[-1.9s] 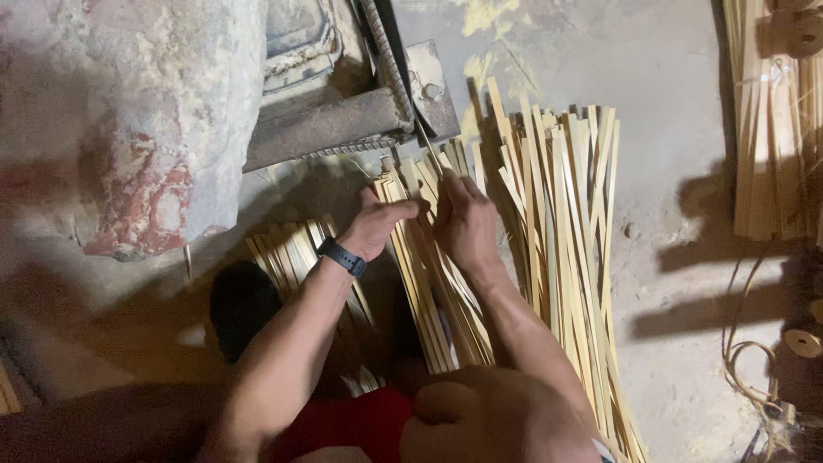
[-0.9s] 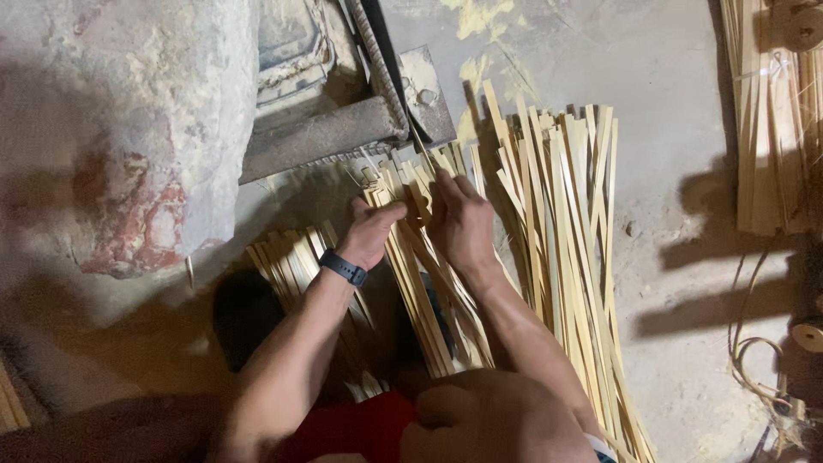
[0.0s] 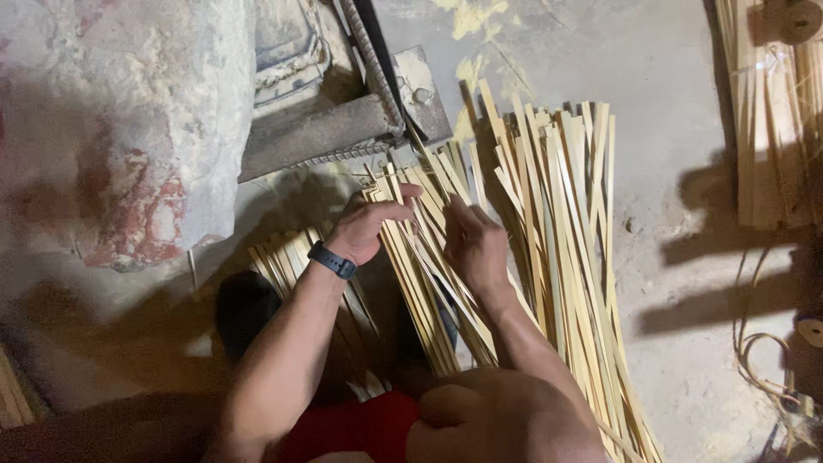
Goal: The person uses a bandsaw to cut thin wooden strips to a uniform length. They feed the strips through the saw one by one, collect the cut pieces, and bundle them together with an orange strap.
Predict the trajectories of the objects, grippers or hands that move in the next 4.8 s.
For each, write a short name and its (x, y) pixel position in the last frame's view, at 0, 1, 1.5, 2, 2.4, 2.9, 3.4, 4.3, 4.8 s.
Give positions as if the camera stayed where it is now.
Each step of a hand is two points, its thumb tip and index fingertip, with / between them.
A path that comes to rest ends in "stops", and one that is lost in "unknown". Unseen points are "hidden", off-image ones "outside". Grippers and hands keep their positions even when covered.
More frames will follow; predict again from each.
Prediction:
left hand: (406, 214)/(416, 198) (410, 220)/(411, 200) (424, 218)/(422, 213) (411, 222)/(389, 189) (418, 229)/(428, 180) (408, 225)/(421, 188) (415, 219)/(384, 190) (407, 200)/(384, 194) (423, 199)/(427, 199)
right hand: (452, 213)/(445, 203) (444, 193)/(436, 190) (454, 254)/(454, 236) (418, 191)/(425, 174) (445, 259)/(448, 243) (464, 252)/(458, 246) (439, 196)/(433, 171) (421, 180)/(424, 166) (448, 252)/(443, 230)

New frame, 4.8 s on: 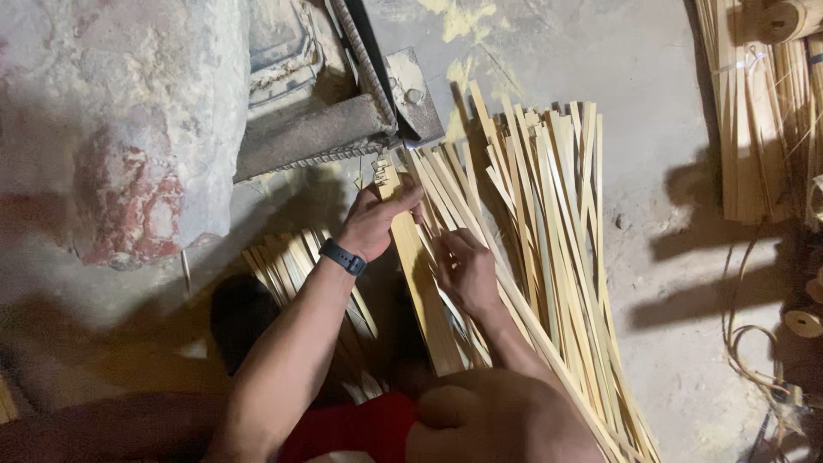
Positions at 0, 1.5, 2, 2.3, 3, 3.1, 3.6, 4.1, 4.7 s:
left hand: (418, 198)/(422, 198) (402, 202)/(393, 187) (423, 193)/(426, 188) (413, 197)/(399, 178) (413, 195)/(366, 192) (413, 195)/(383, 189) (415, 193)/(377, 176) (401, 198)/(369, 181) (409, 206)/(404, 180)
right hand: (443, 250)/(438, 228) (423, 187)/(423, 176) (455, 244)/(453, 220) (438, 198)/(432, 194) (451, 221)/(443, 209) (442, 204)/(439, 190) (454, 238)/(461, 215) (417, 195)/(421, 163) (438, 200)/(435, 184)

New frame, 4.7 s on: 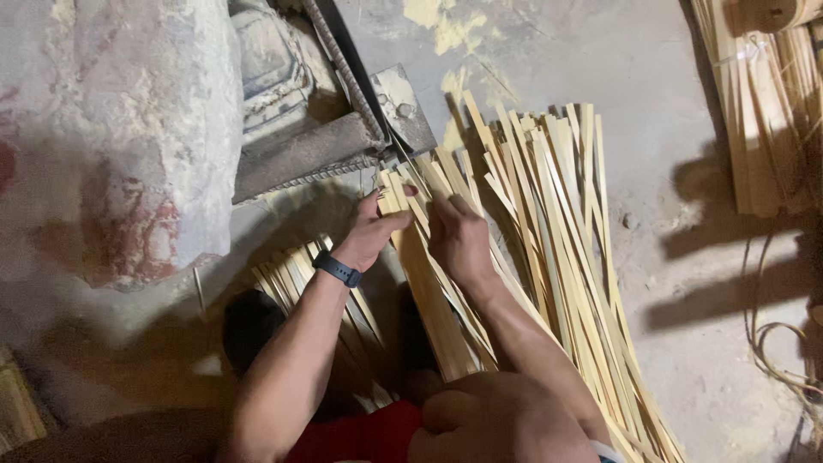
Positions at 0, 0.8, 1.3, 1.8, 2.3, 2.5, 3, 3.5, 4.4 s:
left hand: (409, 216)/(403, 191) (403, 202)/(407, 198) (410, 198)/(412, 190) (399, 216)/(402, 193) (412, 211)/(413, 187) (403, 216)/(395, 189) (413, 204)/(409, 189) (401, 214)/(401, 200) (409, 216)/(406, 206)
right hand: (436, 210)/(432, 195) (434, 207)/(429, 195) (452, 238)/(461, 214) (421, 187)/(416, 196) (449, 233)/(435, 224) (428, 195)/(421, 198) (435, 251)/(429, 255) (423, 201)/(419, 197) (447, 218)/(440, 204)

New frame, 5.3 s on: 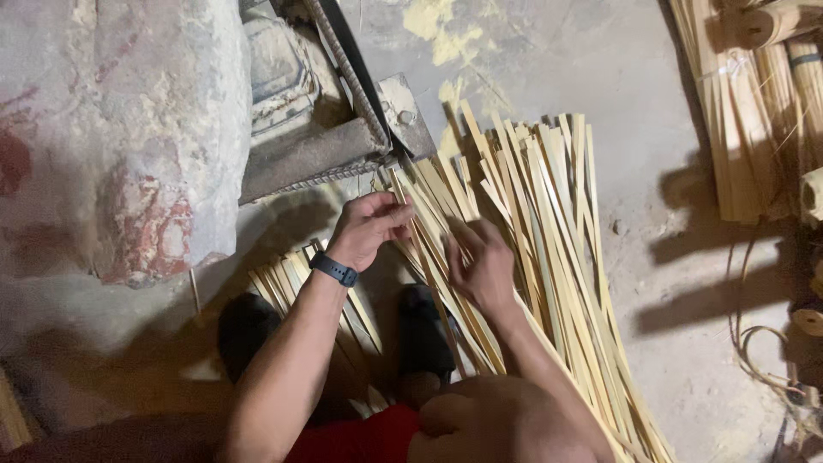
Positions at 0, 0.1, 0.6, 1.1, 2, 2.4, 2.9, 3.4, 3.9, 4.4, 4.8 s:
bundle of thin wooden strips: (427, 277) (432, 255) hidden hidden hidden hidden hidden hidden hidden hidden hidden
bundle of thin wooden strips: (293, 283) (293, 283) (293, 283) (293, 283) (293, 283) (352, 378) (341, 369) (389, 359) (576, 436) (462, 385) (455, 333)
loose pile of wooden strips: (482, 315) (482, 315) (482, 315) (509, 332) (561, 365) (534, 289) stops
left hand: (407, 213)/(410, 207) (411, 206)/(416, 203) (404, 203)/(409, 198) (432, 256)/(426, 255) (461, 261)/(444, 221) (320, 272)/(312, 270) (349, 277)/(312, 276) (421, 309)/(397, 278) (379, 321)/(380, 241) (426, 261)/(435, 232) (421, 245)/(431, 225)
right hand: (451, 236)/(452, 215) (444, 268)/(447, 245) (420, 207)/(417, 194) (469, 341)/(521, 299) (535, 387)/(588, 381) (448, 318)/(476, 297) (450, 308)/(470, 288) (435, 380)/(448, 363) (556, 442)/(576, 434) (462, 419)/(502, 357) (452, 280)/(451, 272)

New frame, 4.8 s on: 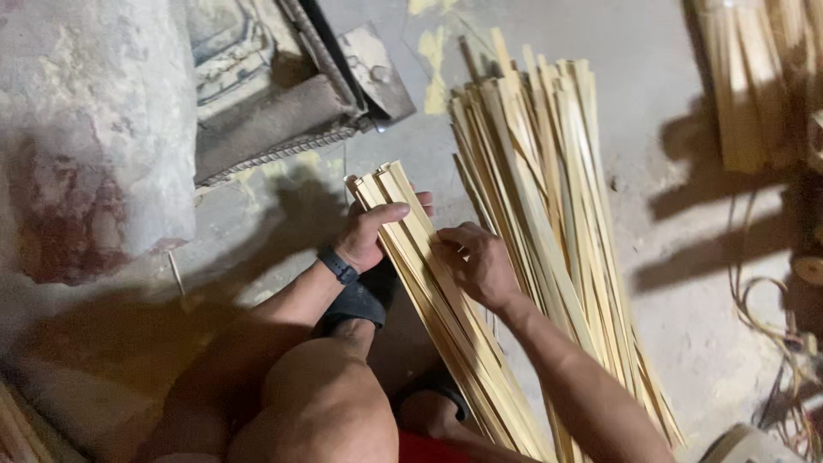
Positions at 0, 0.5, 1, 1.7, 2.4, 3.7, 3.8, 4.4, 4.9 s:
bundle of thin wooden strips: (440, 302) (418, 274) (420, 277) (417, 277) (428, 284) (418, 288) (419, 288) (419, 281) (407, 281)
single thin wooden strip: hidden (406, 176) (431, 194) (432, 159) stops
left hand: (402, 209)/(413, 187) (372, 187)/(380, 168) (380, 182)/(389, 182) (375, 179)/(384, 169) (389, 177)/(403, 173) (372, 184)/(380, 175) (383, 186)/(390, 178) (373, 193)/(389, 178) (370, 187)/(385, 183)
right hand: (439, 245)/(437, 237) (414, 183)/(412, 173) (438, 203)/(437, 187) (411, 187)/(407, 169) (426, 217)/(427, 197) (381, 162)/(391, 158) (401, 187)/(404, 165) (429, 206)/(423, 192) (382, 181)/(386, 161)

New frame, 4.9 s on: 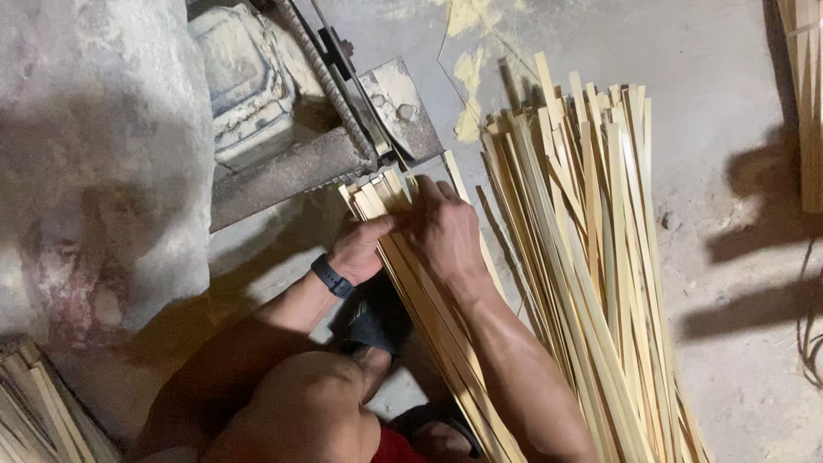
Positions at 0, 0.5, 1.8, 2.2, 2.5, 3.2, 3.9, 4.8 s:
bundle of thin wooden strips: (431, 315) (452, 321) (437, 320) (429, 327) (436, 325) (435, 315) stops
left hand: (398, 214)/(413, 208) (416, 215)/(427, 212) (404, 216)/(422, 215) (394, 218)/(402, 205) (397, 223)/(404, 213) (406, 226)/(417, 207) (399, 222)/(406, 216) (400, 217)/(409, 209)
right hand: (410, 209)/(415, 189) (457, 258)/(456, 238) (460, 247)/(453, 228) (414, 228)/(419, 182) (454, 254)/(456, 227) (451, 234)/(447, 215) (435, 230)/(437, 207) (439, 230)/(431, 192)

